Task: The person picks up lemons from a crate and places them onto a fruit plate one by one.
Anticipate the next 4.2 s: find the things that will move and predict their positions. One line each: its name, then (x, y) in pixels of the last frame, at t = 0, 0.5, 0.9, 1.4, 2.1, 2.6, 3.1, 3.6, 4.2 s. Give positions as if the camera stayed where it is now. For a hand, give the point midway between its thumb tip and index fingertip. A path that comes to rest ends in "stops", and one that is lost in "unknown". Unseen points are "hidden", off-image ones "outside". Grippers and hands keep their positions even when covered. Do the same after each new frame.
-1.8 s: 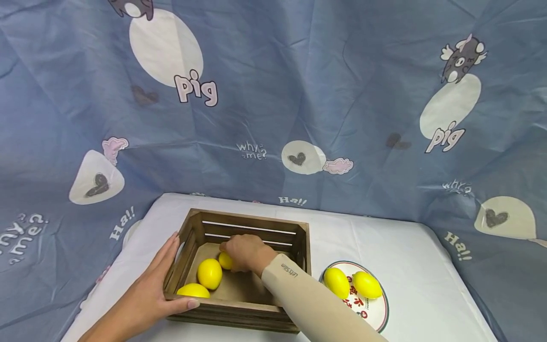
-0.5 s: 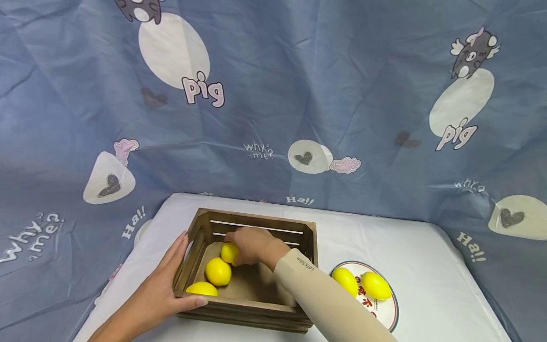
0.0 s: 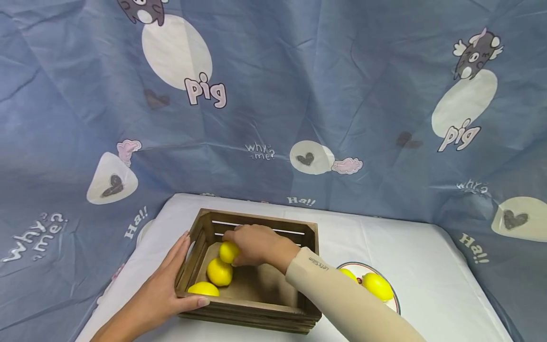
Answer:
yellow lemon: (229, 252) (242, 263) (262, 270) (300, 273) (365, 286) (380, 300) (378, 307) stops
right hand: (224, 253) (234, 264) (253, 273) (284, 277) (351, 288) (367, 302) (366, 308) stops

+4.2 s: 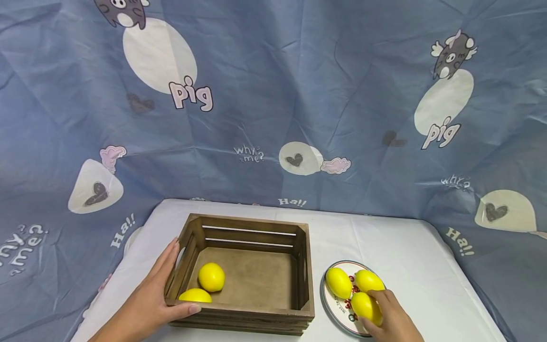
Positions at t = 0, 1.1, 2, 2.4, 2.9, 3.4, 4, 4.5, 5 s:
right hand: (357, 308) (353, 297) (317, 268) (294, 257) (265, 251) (231, 251) (214, 261) (207, 266) (206, 277)

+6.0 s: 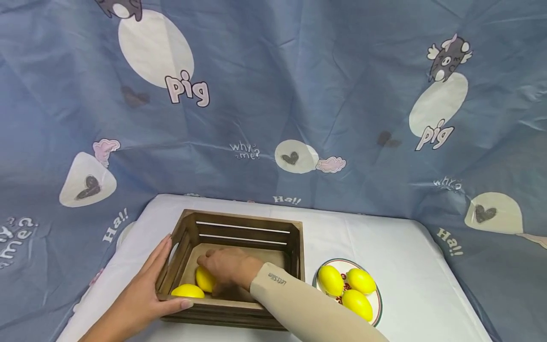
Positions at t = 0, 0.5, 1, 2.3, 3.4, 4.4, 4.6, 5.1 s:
yellow lemon: (205, 278) (208, 278) (212, 277) (209, 258) (256, 261) (374, 289) (374, 302) (374, 324)
right hand: (203, 281) (206, 280) (211, 280) (204, 260) (250, 263) (362, 288) (364, 301) (365, 326)

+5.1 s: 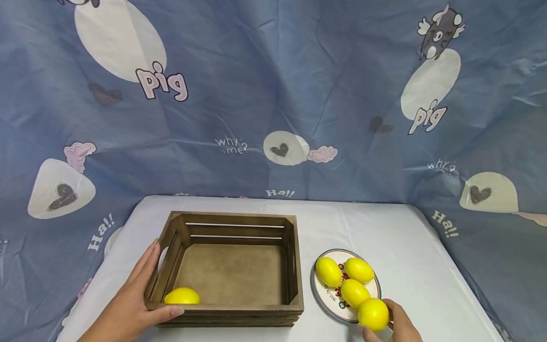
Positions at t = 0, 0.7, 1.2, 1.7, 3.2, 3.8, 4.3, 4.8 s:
yellow lemon: (373, 314) (370, 308) (368, 302) (355, 304) stops
right hand: (364, 317) (360, 306) (360, 298) (365, 304) (255, 241) (198, 259) (179, 284) (177, 298)

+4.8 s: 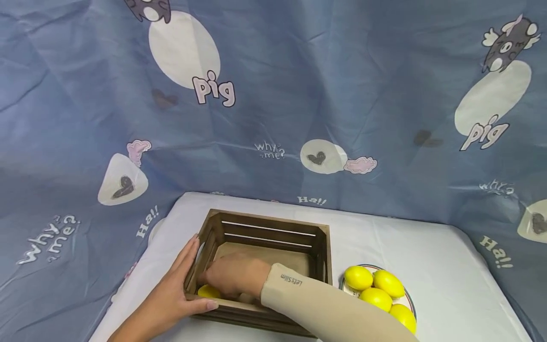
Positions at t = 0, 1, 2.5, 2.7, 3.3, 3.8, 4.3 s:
yellow lemon: (209, 293) (213, 293) (221, 284) (226, 278) (263, 262) (341, 271) (376, 311)
right hand: (211, 292) (211, 293) (221, 286) (225, 281) (255, 263) (331, 271) (364, 314)

